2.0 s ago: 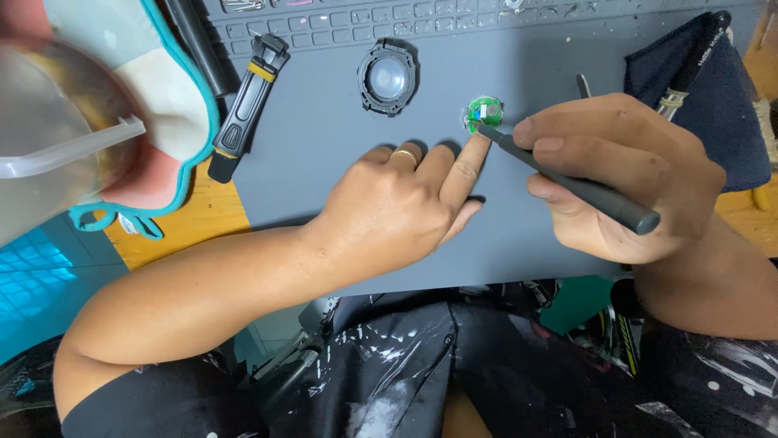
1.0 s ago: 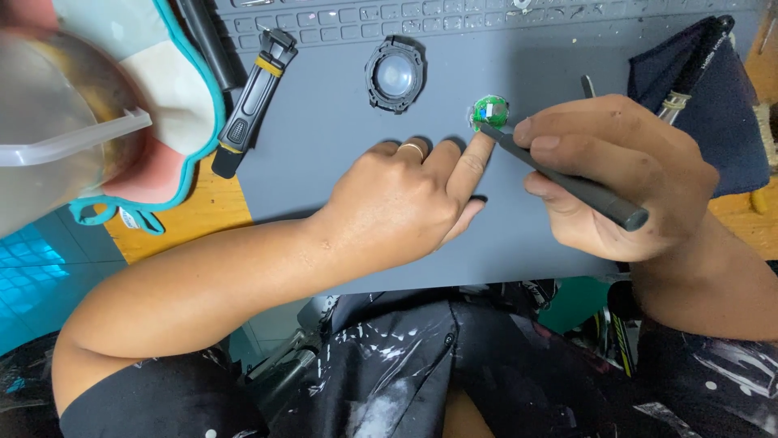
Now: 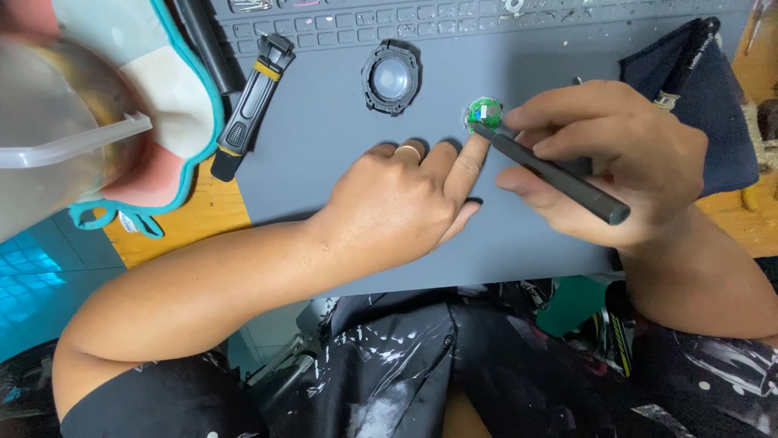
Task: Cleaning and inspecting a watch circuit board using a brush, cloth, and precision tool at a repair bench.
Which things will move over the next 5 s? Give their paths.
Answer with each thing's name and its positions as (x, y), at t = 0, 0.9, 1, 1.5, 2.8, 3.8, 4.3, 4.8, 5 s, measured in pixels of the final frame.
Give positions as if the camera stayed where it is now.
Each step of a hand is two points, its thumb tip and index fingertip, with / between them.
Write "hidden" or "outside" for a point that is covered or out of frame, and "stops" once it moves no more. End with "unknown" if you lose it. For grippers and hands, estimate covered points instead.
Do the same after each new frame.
black precision screwdriver: (550, 170) (551, 149) (558, 150) (557, 145) (555, 163) (553, 163) (549, 162) (556, 162) (557, 167)
right hand: (506, 179)/(544, 145) (514, 164)/(539, 126) (517, 175)/(562, 123) (527, 181)/(579, 104) (507, 195)/(553, 138) (526, 186)/(543, 125) (515, 192)/(551, 133) (510, 199)/(551, 142) (526, 184)/(549, 125)

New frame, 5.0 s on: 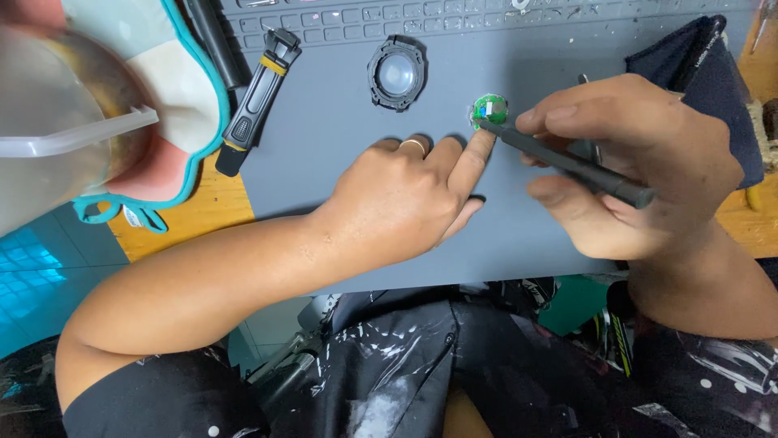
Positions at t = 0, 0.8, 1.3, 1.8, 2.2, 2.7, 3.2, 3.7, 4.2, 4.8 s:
black precision screwdriver: (565, 161) (645, 48) (662, 129) (654, 174) (655, 161) (649, 163) (655, 157) (610, 167) (609, 180) (601, 185)
left hand: (476, 203)/(485, 127) (489, 195)/(492, 141) (468, 116)/(477, 110) (475, 119)/(482, 129) (469, 112)/(491, 125) (467, 107)/(488, 128) (470, 106)/(489, 121) (457, 160)/(467, 139) (445, 164)/(476, 122) (453, 146)/(493, 125)
right hand: (533, 178)/(558, 119) (641, 49)/(645, 27) (707, 159)/(699, 111) (671, 197)/(662, 174) (695, 199)/(693, 148) (672, 202)/(682, 154) (674, 184)/(685, 140) (607, 177)/(611, 153) (587, 191)/(594, 163) (576, 208)/(584, 168)

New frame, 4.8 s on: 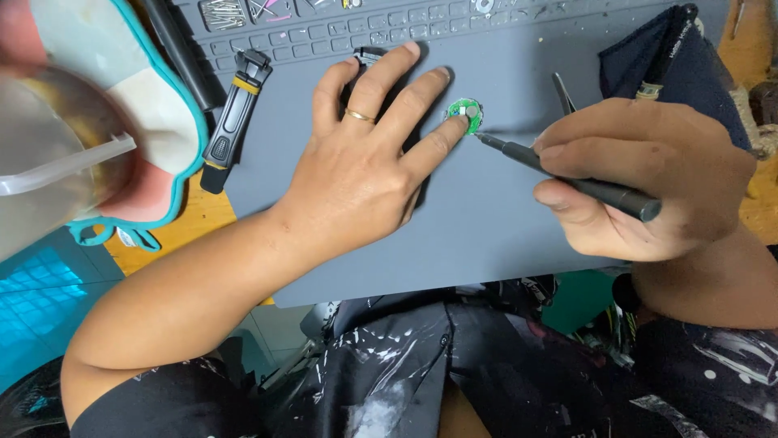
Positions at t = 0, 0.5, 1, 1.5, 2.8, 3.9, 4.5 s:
black precision screwdriver: (568, 174) (563, 179) (564, 178) (560, 177) (565, 163) (553, 161) (554, 156)
left hand: (419, 141)/(458, 117) (421, 140)/(457, 113) (431, 136)/(457, 114) (431, 135)/(458, 113) (430, 140)/(456, 115) (434, 145)/(458, 118) (436, 146)/(458, 118)
right hand: (543, 199)/(550, 157) (538, 202)/(547, 161) (546, 209)/(553, 163) (535, 208)/(545, 159) (532, 186)/(570, 143) (534, 174)/(592, 169) (535, 195)/(583, 167)

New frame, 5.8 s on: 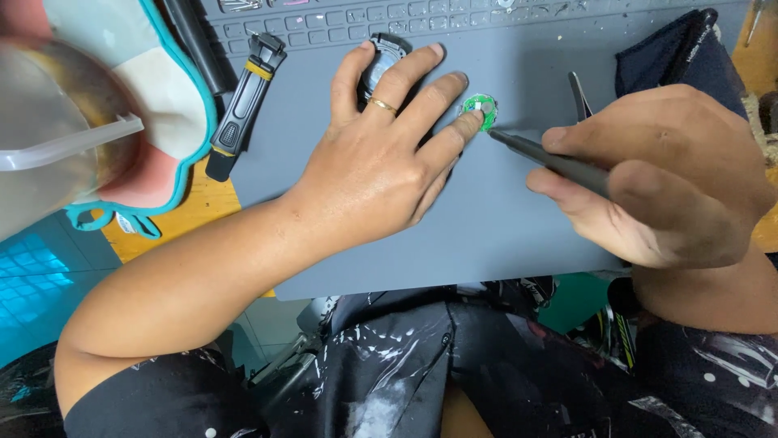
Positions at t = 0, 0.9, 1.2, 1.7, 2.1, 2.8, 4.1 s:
black precision screwdriver: (576, 169) (584, 155) (683, 50) (680, 22) (668, 29) (692, 6) (645, 93)
black watch case: (383, 64) (383, 64) (383, 64) (396, 62) (389, 67) (379, 75) (363, 70)
left hand: (451, 142)/(471, 116) (455, 143)/(474, 113) (458, 143)/(475, 114) (388, 91)/(425, 42) (386, 90)/(407, 53) (452, 119)/(456, 87) (446, 118)/(470, 127)
right hand: (534, 175)/(621, 172) (556, 166)/(592, 129) (701, 72)/(709, 34) (677, 36)/outside (667, 43)/(709, 11) (683, 22)/outside (732, 102)/(753, 48)

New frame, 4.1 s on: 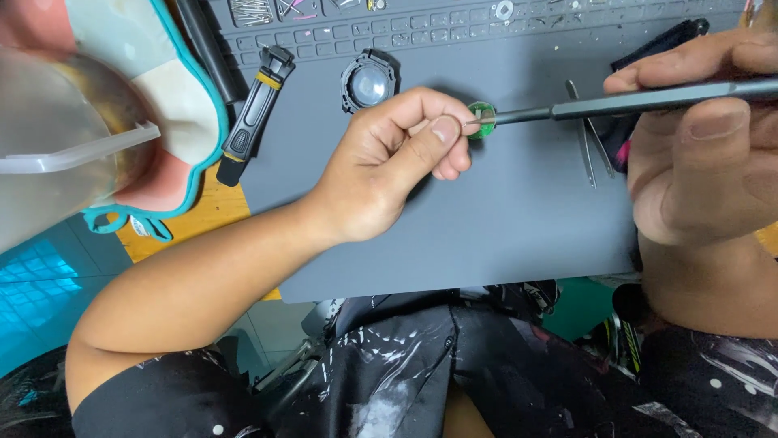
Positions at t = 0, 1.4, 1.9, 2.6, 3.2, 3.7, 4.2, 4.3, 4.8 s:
black precision screwdriver: (638, 102) (629, 109) (628, 110) (625, 145) (625, 128) (628, 134) (580, 182) (574, 184) (569, 185)
left hand: (449, 126)/(471, 134) (455, 128)/(464, 139) (456, 128)/(465, 139) (456, 128)/(464, 137) (455, 128)/(463, 138) (457, 140)/(454, 51) (431, 139)/(474, 113) (433, 138)/(474, 110) (421, 136)/(481, 114)
right hand: (720, 110)/(739, 60) (717, 120)/(734, 70) (712, 122)/(730, 71) (673, 171)/(708, 129) (679, 147)/(712, 102) (672, 158)/(711, 114) (571, 201)/(589, 176) (564, 206)/(579, 179) (562, 208)/(572, 182)

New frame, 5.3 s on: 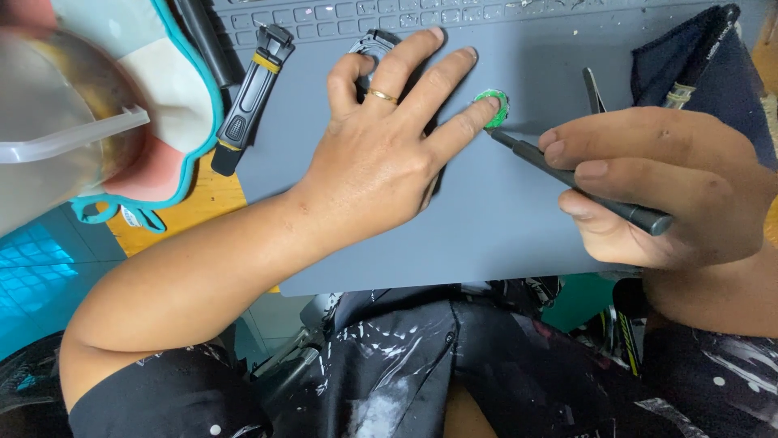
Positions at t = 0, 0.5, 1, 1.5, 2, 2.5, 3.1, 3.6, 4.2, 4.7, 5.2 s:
black precision screwdriver: (581, 179) (572, 165) (570, 165) (576, 159) (574, 169) (561, 176) (564, 179) (559, 183) (568, 176) (554, 185) (558, 170)
left hand: (426, 126)/(490, 101) (427, 130)/(489, 102) (437, 134)/(488, 103) (441, 133)/(487, 105) (441, 135)/(490, 101) (443, 132)/(489, 104) (443, 132)/(489, 104) (445, 131)/(489, 102) (444, 133)/(489, 101) (445, 133)/(491, 101) (451, 132)/(490, 105)
right hand: (569, 201)/(585, 174) (551, 193)/(587, 160) (543, 202)/(593, 182) (539, 195)/(607, 172) (525, 193)/(563, 148) (517, 189)/(552, 161) (535, 210)/(570, 146) (520, 213)/(557, 154) (526, 211)/(560, 143) (502, 195)/(537, 158) (513, 217)/(536, 140)

